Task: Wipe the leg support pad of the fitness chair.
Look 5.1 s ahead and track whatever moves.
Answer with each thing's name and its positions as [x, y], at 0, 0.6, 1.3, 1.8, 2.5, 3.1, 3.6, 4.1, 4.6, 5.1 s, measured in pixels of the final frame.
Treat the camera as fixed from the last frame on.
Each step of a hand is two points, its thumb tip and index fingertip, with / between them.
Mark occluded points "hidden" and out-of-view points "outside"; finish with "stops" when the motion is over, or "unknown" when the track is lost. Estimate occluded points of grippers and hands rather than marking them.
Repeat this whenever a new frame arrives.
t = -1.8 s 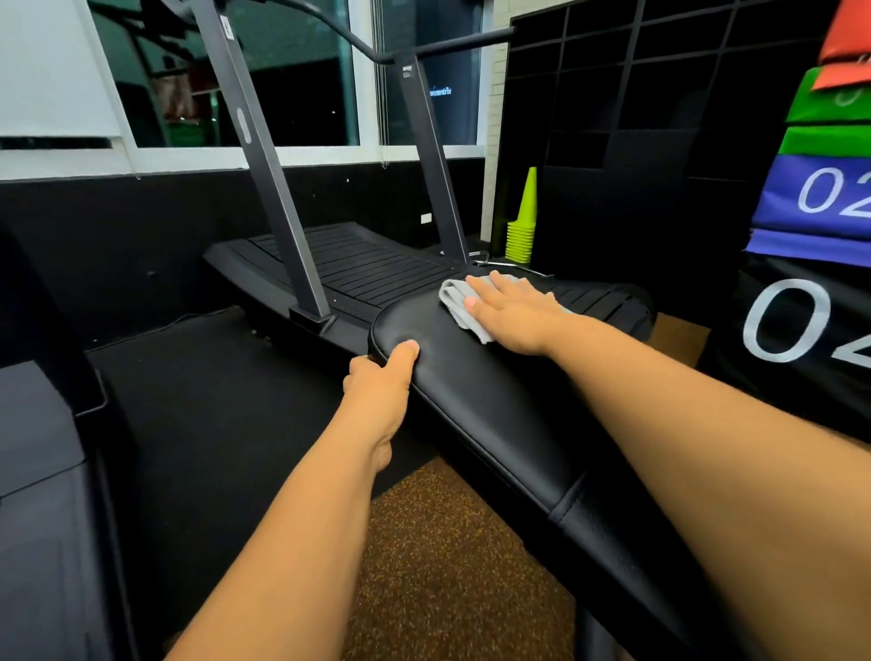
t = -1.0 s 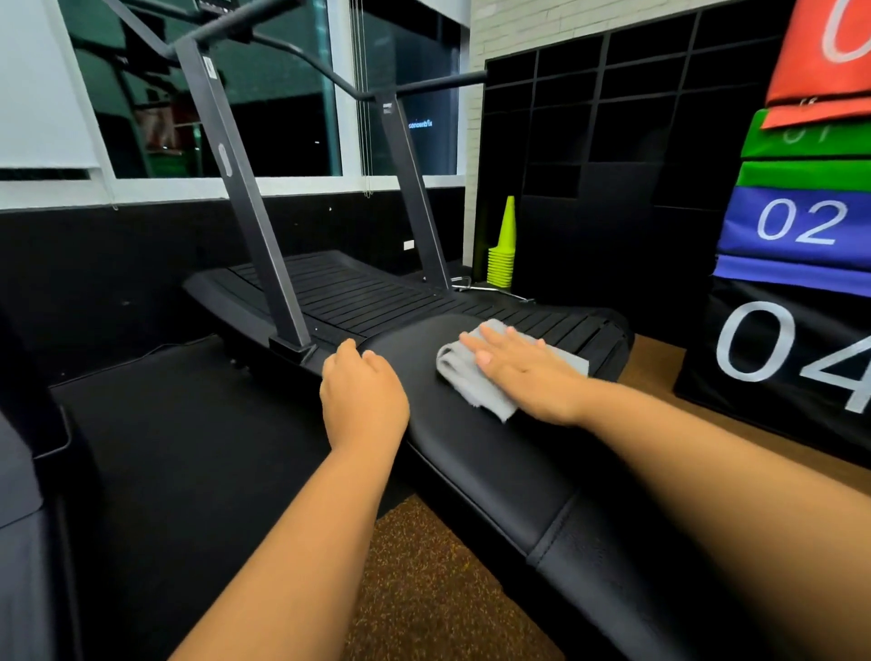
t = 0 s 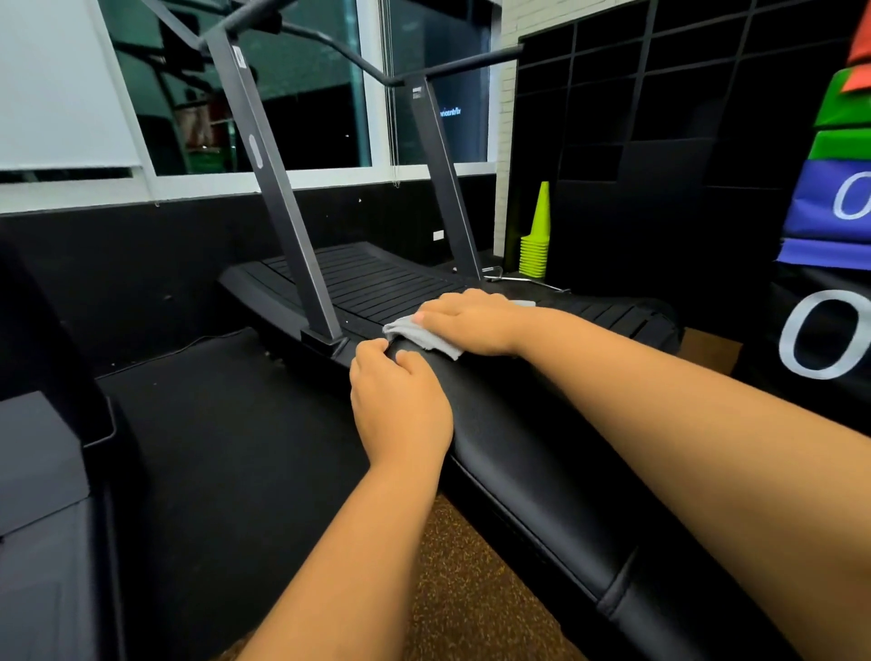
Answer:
light gray cleaning cloth: [446, 328] [483, 315] [540, 324] [607, 363] [614, 392] [610, 405] [642, 418] [674, 436] [642, 497] [723, 521]
left hand: [395, 350]/[381, 338] [394, 350]/[382, 339] [393, 349]/[382, 337] [392, 351]/[379, 340] [392, 353]/[381, 341] [392, 351]/[379, 339] [391, 352]/[380, 338] [392, 353]/[379, 341] [392, 355]/[380, 344] [529, 403]/[507, 370]
right hand: [420, 313]/[413, 323] [482, 292]/[487, 298] [541, 304]/[549, 316] [608, 346]/[617, 360] [574, 388]/[574, 349] [566, 401]/[563, 359] [607, 412]/[595, 368] [639, 445]/[620, 392] [614, 516]/[579, 439] [692, 545]/[642, 469]

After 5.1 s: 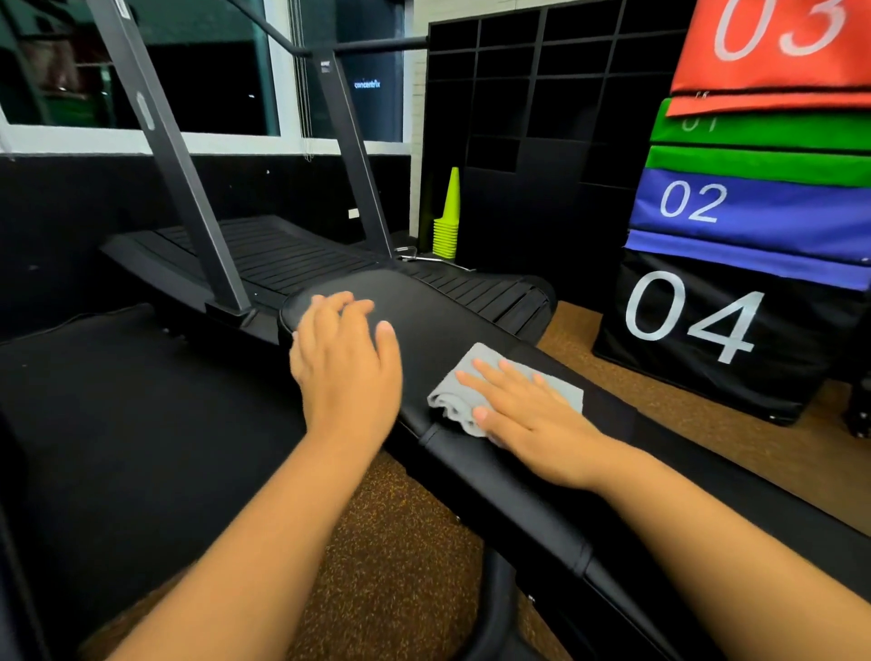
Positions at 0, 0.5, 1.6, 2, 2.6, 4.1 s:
light gray cleaning cloth: [499, 393] [523, 377] [515, 411] [435, 392] [350, 350] [400, 366]
left hand: [381, 323]/[370, 305] [477, 433]/[444, 407] [443, 441]/[420, 395] [367, 439]/[356, 418] [264, 423]/[274, 403] [444, 366]/[431, 322]
right hand: [480, 407]/[459, 369] [497, 382]/[481, 351] [495, 422]/[472, 381] [406, 402]/[392, 359] [322, 360]/[315, 316] [490, 382]/[512, 354]

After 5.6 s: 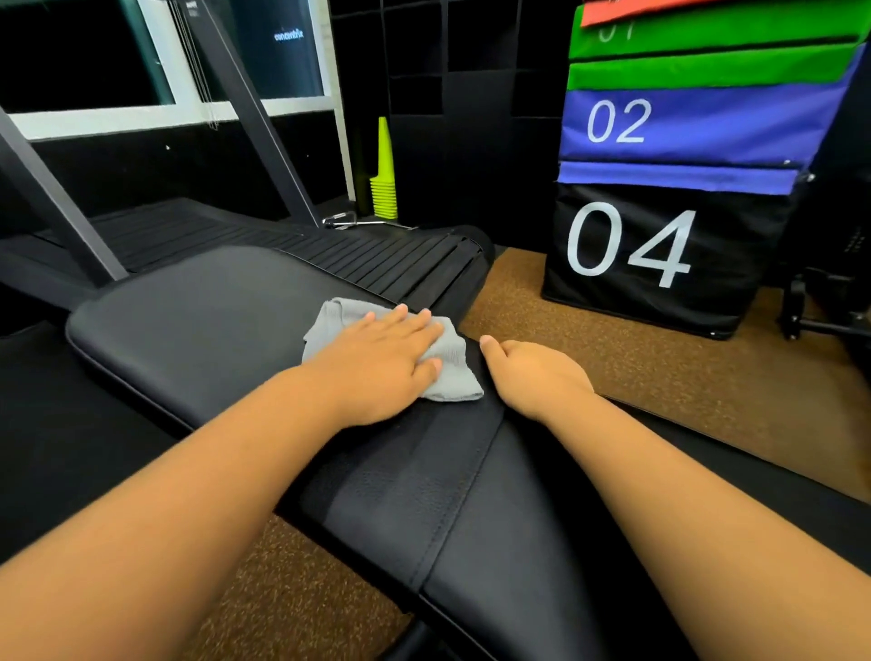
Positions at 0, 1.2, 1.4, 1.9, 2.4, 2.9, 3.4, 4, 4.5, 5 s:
light gray cleaning cloth: [391, 350] [397, 365] [409, 396] [378, 387] [367, 453] [388, 482] [413, 369] [401, 366] [384, 394] [389, 449]
left hand: [439, 357]/[444, 318] [444, 378]/[447, 329] [464, 409]/[466, 351] [428, 381]/[431, 334] [429, 443]/[426, 370] [450, 481]/[449, 397] [459, 367]/[453, 325] [449, 358]/[434, 315] [433, 381]/[422, 332] [449, 438]/[428, 368]

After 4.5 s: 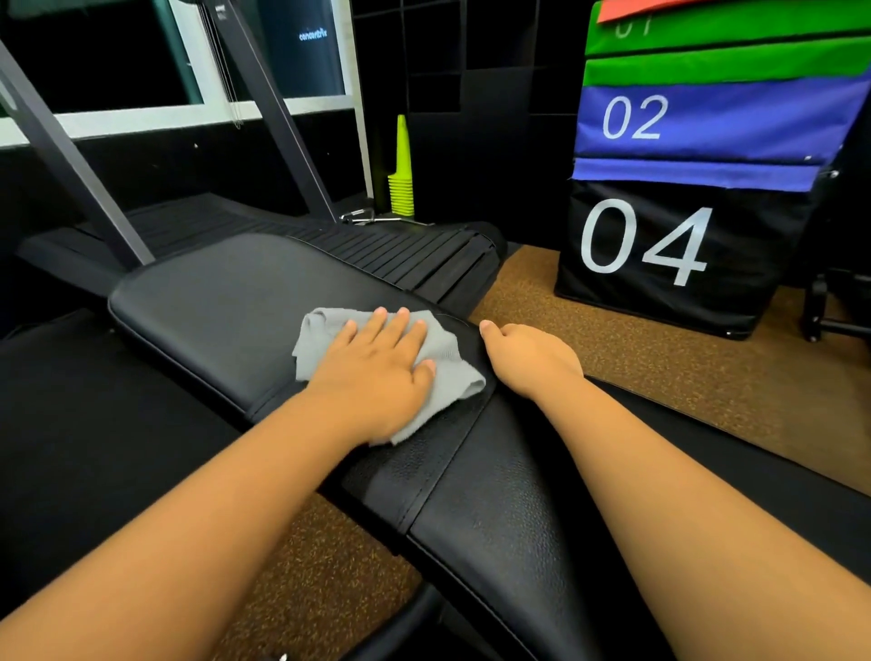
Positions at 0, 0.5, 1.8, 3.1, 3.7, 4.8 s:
light gray cleaning cloth: [385, 368] [386, 413] [393, 427] [336, 406] [426, 477] [514, 463]
left hand: [429, 356]/[422, 313] [438, 402]/[425, 344] [392, 337]/[392, 311] [239, 387]/[199, 388] [299, 398]/[301, 361] [407, 404]/[416, 382]
right hand: [490, 317]/[497, 350] [487, 318]/[498, 353] [477, 290]/[474, 292] [286, 388]/[288, 341] [373, 449]/[384, 388] [465, 429]/[483, 377]

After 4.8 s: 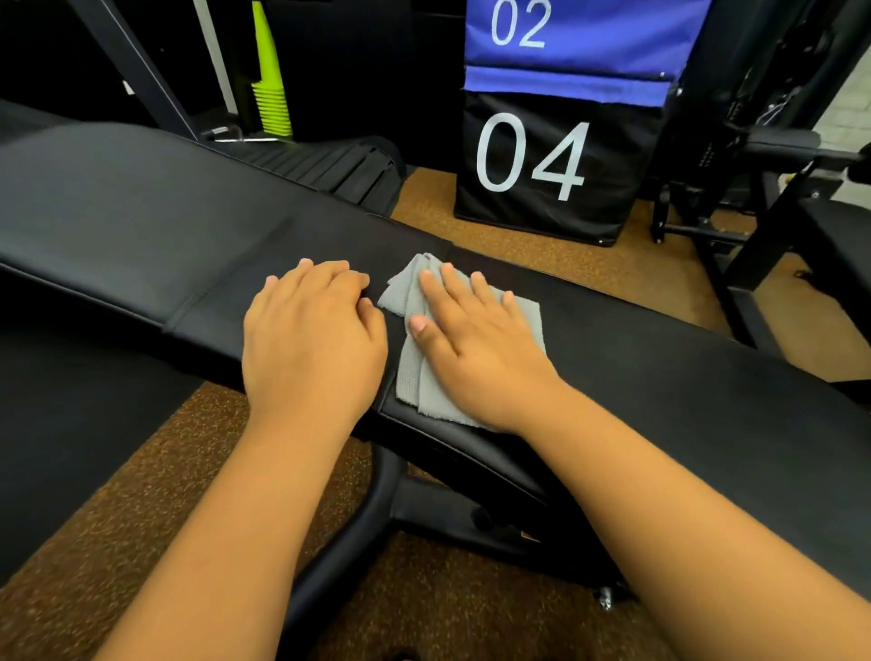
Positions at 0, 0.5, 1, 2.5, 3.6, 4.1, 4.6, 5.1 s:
light gray cleaning cloth: [465, 341] [496, 317] [500, 307] [494, 398] [536, 348] [567, 354] [615, 380] [641, 424]
left hand: [355, 298]/[358, 278] [357, 297]/[358, 280] [357, 300]/[357, 278] [355, 297]/[357, 279] [361, 297]/[360, 278] [426, 324]/[435, 284] [540, 359]/[523, 320] [534, 359]/[518, 328]
right hand: [418, 314]/[426, 267] [457, 294]/[460, 257] [456, 287]/[448, 259] [448, 374]/[434, 313] [491, 328]/[491, 285] [530, 333]/[525, 292] [579, 357]/[572, 312] [602, 394]/[592, 343]

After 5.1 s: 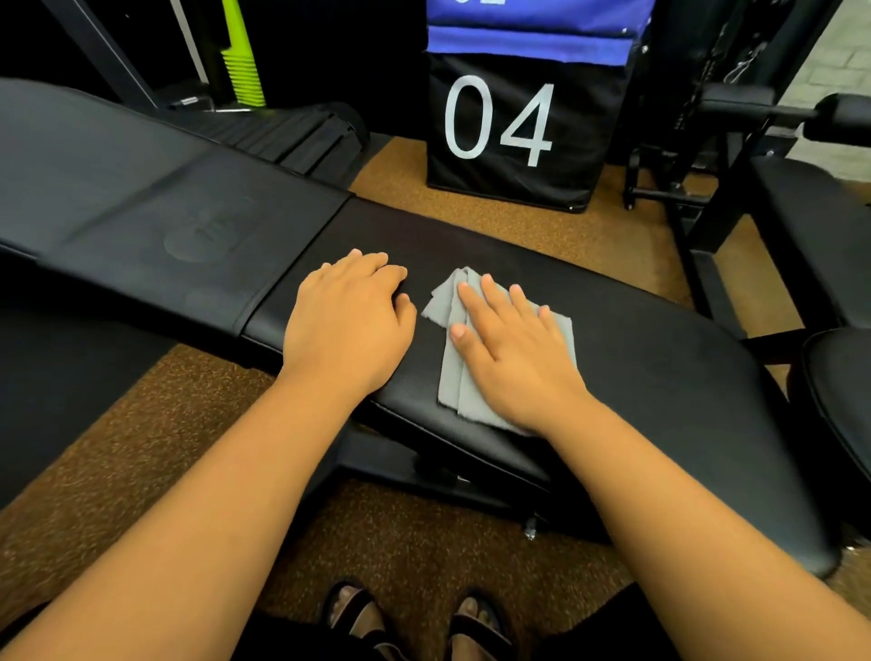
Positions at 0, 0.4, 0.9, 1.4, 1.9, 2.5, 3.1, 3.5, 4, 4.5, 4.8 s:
light gray cleaning cloth: [501, 350] [456, 368] [405, 374] [430, 386] [336, 340] [307, 322] [354, 355] [482, 424] [475, 415] [553, 451] [547, 451]
left hand: [401, 292]/[397, 268] [370, 274]/[381, 246] [171, 270]/[179, 244] [167, 278]/[178, 249] [167, 278]/[177, 247] [168, 276]/[176, 249] [170, 277]/[177, 248] [252, 279]/[253, 244] [411, 281]/[400, 294] [423, 282]/[393, 310] [416, 283]/[390, 297]
right hand: [461, 322]/[466, 280] [431, 336]/[426, 285] [372, 431]/[376, 324] [409, 460]/[408, 354] [322, 399]/[302, 302] [282, 373]/[271, 276] [325, 387]/[325, 304] [453, 472]/[459, 383] [443, 466]/[459, 372] [497, 493]/[535, 402] [512, 496]/[528, 410]

